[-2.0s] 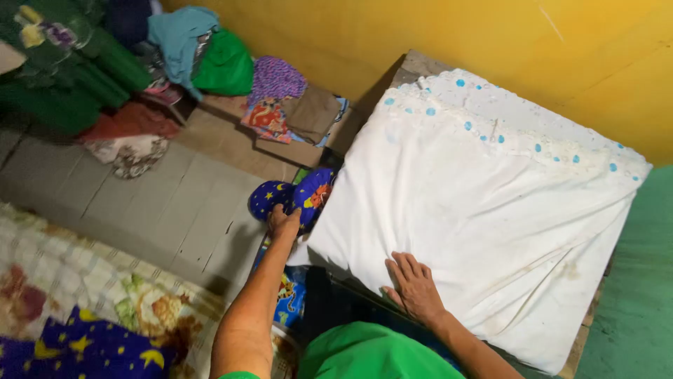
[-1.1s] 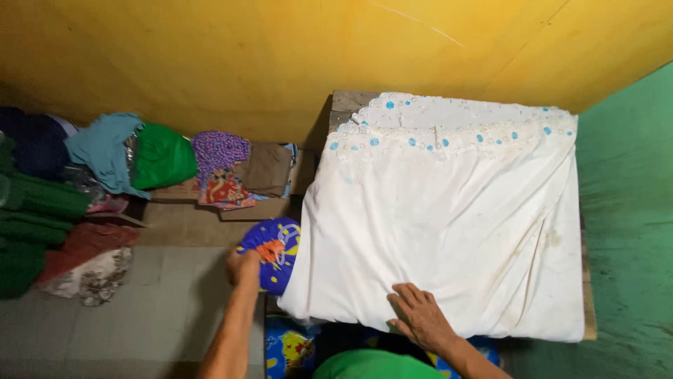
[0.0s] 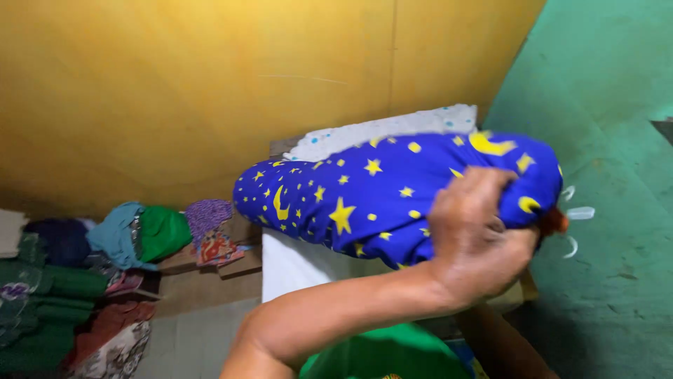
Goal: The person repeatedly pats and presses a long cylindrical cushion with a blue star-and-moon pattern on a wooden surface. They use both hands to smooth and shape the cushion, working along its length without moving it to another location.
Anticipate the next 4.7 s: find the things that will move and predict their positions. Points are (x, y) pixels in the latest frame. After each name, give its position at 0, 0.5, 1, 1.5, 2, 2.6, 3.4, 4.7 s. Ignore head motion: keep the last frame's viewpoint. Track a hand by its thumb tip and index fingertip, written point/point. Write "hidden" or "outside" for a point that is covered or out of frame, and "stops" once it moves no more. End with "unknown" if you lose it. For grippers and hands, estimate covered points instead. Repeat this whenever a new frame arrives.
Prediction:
blue star-and-moon bolster cushion: (384, 197) (379, 216) (385, 226) (382, 224) (382, 200) (364, 242) stops
left hand: (567, 212)/(520, 191) (336, 217)/(339, 189) (243, 241)/(228, 201) (254, 225)/(254, 214) (219, 205)/(222, 198) (230, 255)/(233, 247) (220, 260)/(213, 241) (211, 269)/(176, 258)
right hand: (390, 253)/(400, 230) (443, 274)/(437, 269) (521, 287)/(520, 282) (512, 255)/(527, 247) (541, 175)/(547, 168) (499, 190)/(524, 201) (499, 188)/(537, 196) (469, 216)/(496, 200)

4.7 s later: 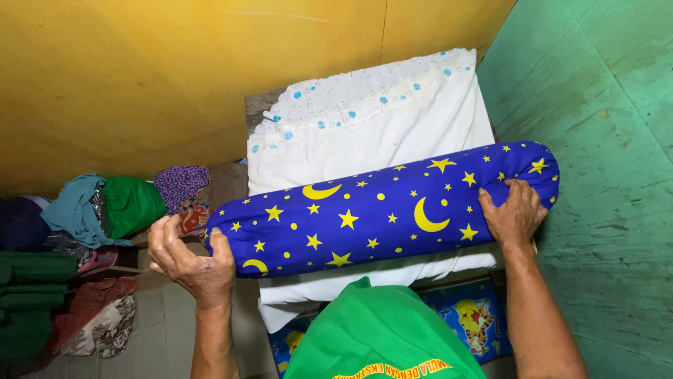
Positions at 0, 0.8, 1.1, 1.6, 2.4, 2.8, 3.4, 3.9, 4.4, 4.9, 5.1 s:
left hand: (213, 230)/(176, 217) (274, 243)/(256, 226) (269, 245)/(240, 225) (304, 249)/(285, 226) (327, 247)/(313, 219) (328, 251)/(314, 219) (343, 249)/(337, 220) (342, 250)/(337, 222) (312, 244)/(303, 217) (280, 251)/(262, 228) (281, 252)/(263, 230)
right hand: (481, 192)/(509, 178) (436, 203)/(462, 181) (433, 203)/(455, 181) (433, 195)/(460, 167) (407, 217)/(423, 190) (378, 240)/(389, 201) (378, 235)/(389, 197) (349, 250)/(348, 209) (348, 249)/(347, 207) (346, 250)/(344, 208) (339, 242)/(339, 206)

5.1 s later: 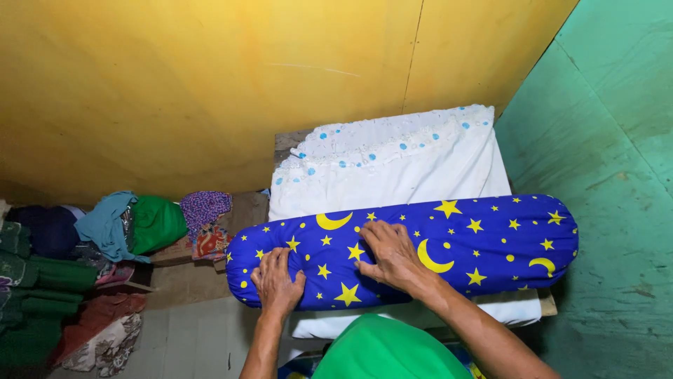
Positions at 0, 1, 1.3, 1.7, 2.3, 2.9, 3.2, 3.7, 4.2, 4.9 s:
blue star-and-moon bolster cushion: (402, 252) (398, 243) (398, 243) (397, 243) (394, 241) (394, 242) (397, 239) (384, 240) stops
left hand: (301, 273)/(286, 249) (333, 271)/(330, 244) (332, 270)/(328, 242) (347, 261)/(346, 236) (345, 258)/(342, 234) (369, 253)/(367, 232) (367, 252)/(363, 231) (394, 251)/(394, 220) (394, 254)/(391, 227) (394, 253)/(390, 227)
right hand: (359, 267)/(362, 231) (351, 252)/(352, 220) (368, 262)/(370, 230) (371, 261)/(373, 230) (393, 260)/(398, 228) (396, 269)/(393, 235) (413, 238)/(421, 201) (412, 261)/(412, 227) (416, 254)/(416, 224) (447, 244)/(456, 210)

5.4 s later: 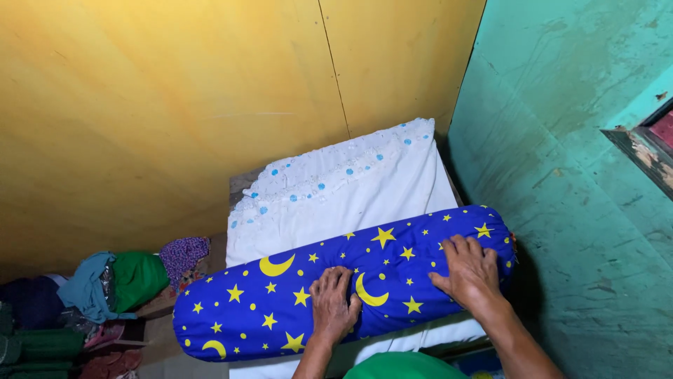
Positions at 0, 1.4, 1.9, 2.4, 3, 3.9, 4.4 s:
blue star-and-moon bolster cushion: (345, 285) (350, 289) (353, 296) (352, 296) (350, 292) (357, 299) (355, 293)
left hand: (354, 297)/(348, 271) (214, 320)/(182, 305) (245, 339)/(225, 321) (223, 348)/(199, 331) (272, 336)/(258, 302) (296, 334)/(286, 300) (284, 312)/(275, 279)
right hand: (431, 278)/(447, 242) (456, 264)/(473, 235) (451, 260)/(468, 234) (386, 285)/(402, 248) (347, 297)/(352, 255) (321, 327)/(310, 286) (319, 321)/(311, 279)

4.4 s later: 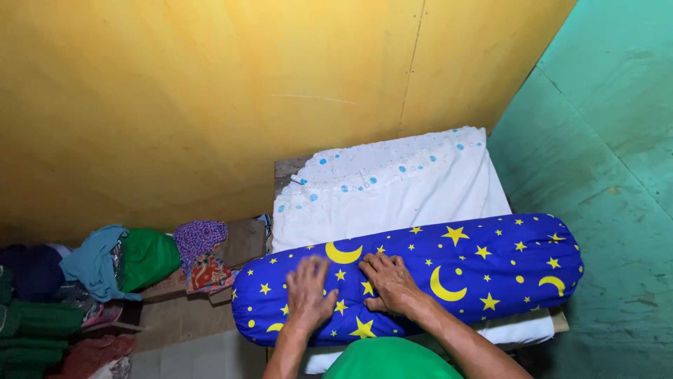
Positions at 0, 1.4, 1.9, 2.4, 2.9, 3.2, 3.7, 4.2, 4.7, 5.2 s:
left hand: (335, 293)/(328, 259) (340, 295)/(336, 264) (343, 294)/(340, 265) (343, 295)/(338, 271) (321, 295)/(304, 277) (280, 303)/(260, 290) (371, 279)/(358, 255) (297, 271)/(281, 254) (294, 348)/(271, 319) (277, 332)/(275, 301)
right hand: (368, 305)/(361, 263) (403, 276)/(409, 235) (415, 289)/(421, 251) (441, 284)/(451, 251) (494, 265)/(514, 242) (516, 251)/(543, 235) (391, 281)/(399, 250) (511, 239)/(529, 217) (548, 299)/(556, 274) (542, 289)/(535, 262)

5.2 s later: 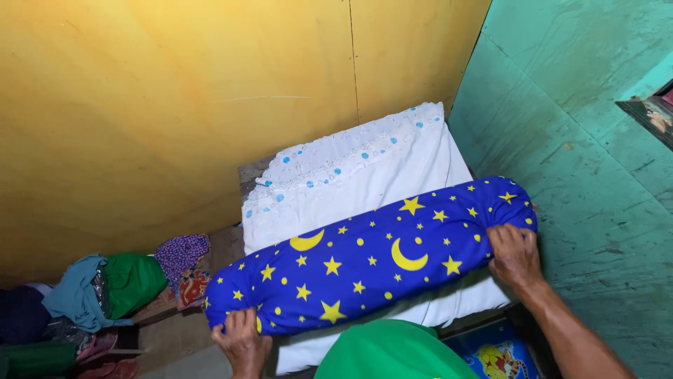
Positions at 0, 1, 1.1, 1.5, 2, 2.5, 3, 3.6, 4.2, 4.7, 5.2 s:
left hand: (256, 338)/(250, 308) (233, 294)/(213, 265) (238, 295)/(215, 269) (245, 303)/(218, 283) (270, 285)/(247, 272) (263, 289)/(238, 274) (290, 281)/(270, 265) (293, 275)/(268, 250) (317, 282)/(300, 257) (338, 281)/(322, 249) (337, 282)/(324, 253)
right hand: (498, 253)/(488, 229) (471, 218)/(477, 186) (461, 219)/(478, 189) (457, 221)/(476, 196) (428, 227)/(445, 205) (434, 228)/(451, 204) (414, 241)/(430, 216) (406, 243)/(420, 209) (390, 256)/(400, 224) (366, 264)/(372, 230) (363, 272)/(367, 238)

